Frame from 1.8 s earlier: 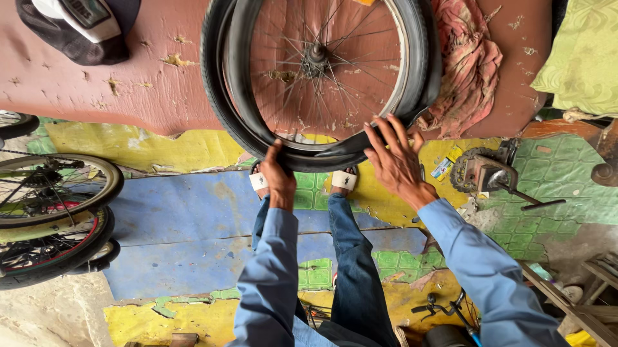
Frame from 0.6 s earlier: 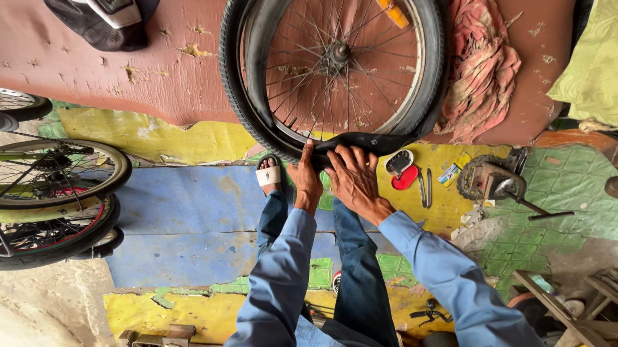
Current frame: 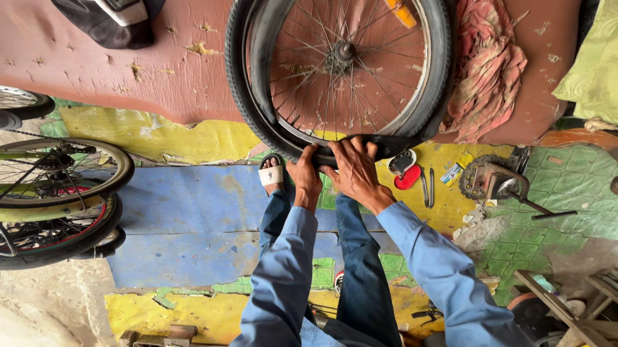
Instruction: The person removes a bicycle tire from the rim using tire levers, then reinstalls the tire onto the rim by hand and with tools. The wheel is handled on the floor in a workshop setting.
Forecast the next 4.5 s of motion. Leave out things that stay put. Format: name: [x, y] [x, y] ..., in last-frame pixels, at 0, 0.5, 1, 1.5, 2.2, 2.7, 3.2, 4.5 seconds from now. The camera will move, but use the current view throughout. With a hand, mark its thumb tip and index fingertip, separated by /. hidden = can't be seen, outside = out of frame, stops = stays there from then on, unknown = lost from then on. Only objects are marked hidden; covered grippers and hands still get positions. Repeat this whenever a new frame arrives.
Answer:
left hand: [313, 144]/[308, 143] [303, 134]/[294, 133] [309, 141]/[304, 142] [309, 140]/[302, 139] [320, 174]/[310, 142] [311, 163]/[315, 143] [317, 166]/[318, 143] [315, 162]/[322, 146]
right hand: [324, 170]/[331, 146] [362, 153]/[372, 129] [420, 133]/[434, 128] [444, 64]/[463, 57] [346, 147]/[346, 135] [349, 144]/[348, 132] [340, 144]/[345, 135] [349, 143]/[338, 142]

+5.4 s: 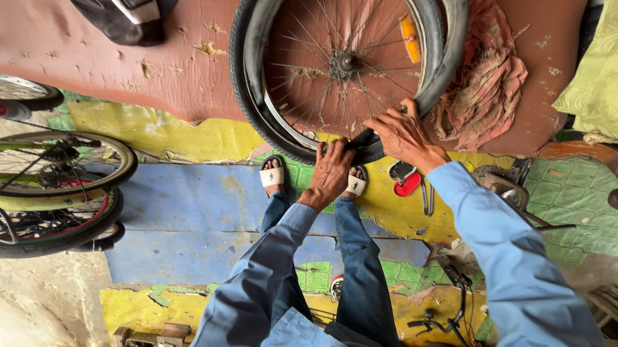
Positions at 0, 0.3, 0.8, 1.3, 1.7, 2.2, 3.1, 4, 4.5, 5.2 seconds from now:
left hand: [342, 166]/[352, 149] [347, 166]/[350, 150] [350, 169]/[353, 153] [357, 171]/[360, 149] [295, 133]/[301, 132] [300, 131]/[297, 130] [280, 122]/[290, 119] [288, 137]/[290, 132] [302, 138]/[297, 137] [306, 140]/[287, 138]
right hand: [380, 130]/[372, 126] [383, 140]/[370, 131] [380, 142]/[363, 130] [375, 162]/[374, 144] [388, 157]/[379, 144] [391, 164]/[367, 141] [399, 151]/[384, 146] [317, 152]/[317, 134] [317, 152]/[320, 143] [309, 170]/[314, 145]

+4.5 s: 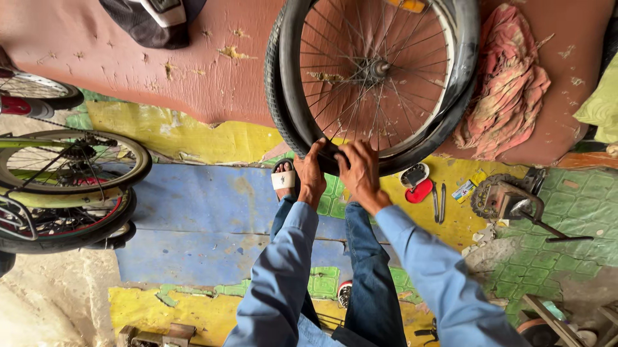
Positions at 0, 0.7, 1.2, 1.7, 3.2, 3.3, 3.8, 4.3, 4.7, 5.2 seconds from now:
left hand: [321, 141]/[316, 139] [326, 142]/[306, 140] [330, 141]/[317, 140] [330, 142]/[322, 140] [315, 141]/[317, 138] [307, 144]/[316, 140] [338, 152]/[321, 141] [333, 144]/[322, 142] stops
right hand: [336, 155]/[340, 146] [328, 172]/[335, 148] [325, 171]/[333, 151] [329, 170]/[334, 152] [360, 166]/[363, 156] [358, 160]/[358, 153] [357, 157]/[362, 155] [350, 158]/[355, 155] [351, 157]/[353, 157] [339, 177]/[346, 157]

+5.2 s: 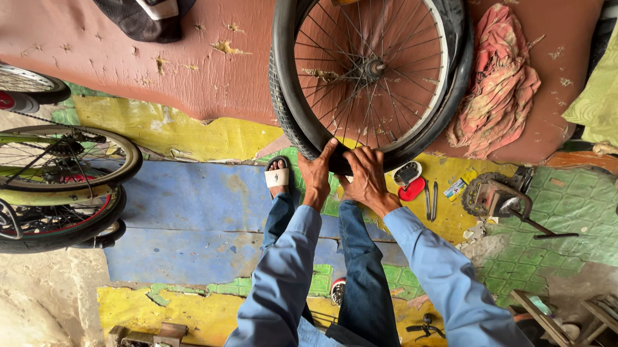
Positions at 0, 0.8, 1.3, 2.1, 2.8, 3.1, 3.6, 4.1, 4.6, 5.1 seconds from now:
left hand: [334, 141]/[320, 140] [334, 146]/[315, 139] [334, 145]/[319, 139] [300, 133]/[299, 131] [302, 134]/[300, 129] [299, 134]/[299, 129] [321, 139]/[293, 130] [322, 139]/[295, 133] [324, 165]/[335, 152] [329, 154]/[333, 149]
right hand: [336, 176]/[344, 155] [335, 171]/[344, 154] [337, 171]/[341, 152] [353, 160]/[353, 147] [342, 149]/[350, 146] [338, 152]/[346, 151] [336, 155]/[347, 146] [343, 171]/[346, 158] stops

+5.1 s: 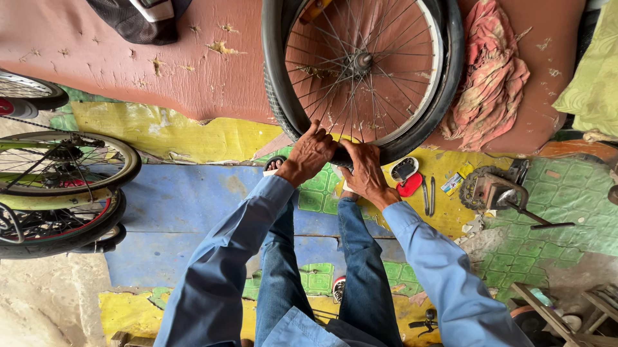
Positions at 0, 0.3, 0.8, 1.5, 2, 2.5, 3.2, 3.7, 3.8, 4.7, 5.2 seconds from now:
spoked bicycle wheel with black tire and inner tube: [360, 63] [356, 68] [356, 73] [364, 64] [361, 67] [358, 67] [358, 70] [355, 75] [355, 77] [360, 71] [368, 65]
left hand: [326, 149]/[330, 144] [327, 159]/[329, 147] [315, 170]/[305, 146] [313, 149]/[322, 134] [317, 143]/[319, 137] [320, 148]/[321, 138] [326, 150]/[326, 143] [324, 169]/[330, 149] [313, 176]/[314, 150] [288, 120]/[277, 107] [298, 139]/[313, 125]
right hand: [340, 169]/[343, 143] [348, 172]/[346, 156] [363, 170]/[366, 148] [334, 141]/[340, 133] [322, 168]/[338, 142] [328, 165]/[333, 150] [336, 169]/[341, 150] [345, 148]/[344, 135] [338, 144]/[335, 132] [309, 130]/[309, 123] [324, 118]/[325, 123]

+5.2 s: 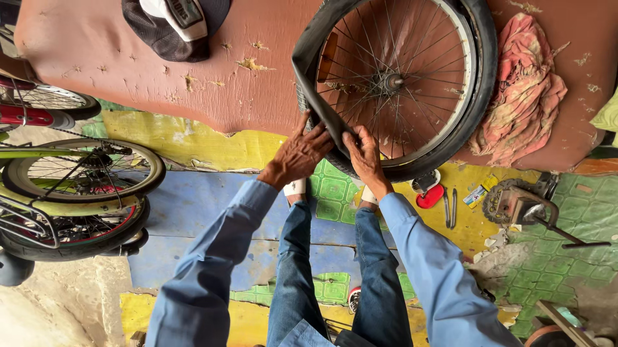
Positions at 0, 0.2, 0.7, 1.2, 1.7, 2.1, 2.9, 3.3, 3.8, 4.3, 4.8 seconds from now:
spoked bicycle wheel with black tire and inner tube: [391, 82] [391, 79] [390, 82] [389, 83] [392, 87] [389, 92] [394, 89] [401, 78] [455, 82] [452, 75] [449, 84]
left hand: [319, 153]/[334, 139] [326, 153]/[338, 138] [330, 148]/[338, 137] [328, 148]/[336, 136] [313, 139]/[303, 117] [315, 123]/[301, 109] [311, 111]/[309, 92] [304, 103]/[297, 84] [389, 161]/[379, 146] [375, 150]/[365, 131] [369, 144]/[377, 131]
right hand: [344, 133]/[346, 137] [346, 130]/[350, 131] [369, 141]/[365, 135] [333, 170]/[350, 142] [342, 173]/[349, 156] [358, 150]/[354, 138] [408, 93]/[411, 100] [418, 77]/[419, 92] [461, 77]/[466, 73] [427, 132]/[425, 118] [421, 141]/[423, 138]

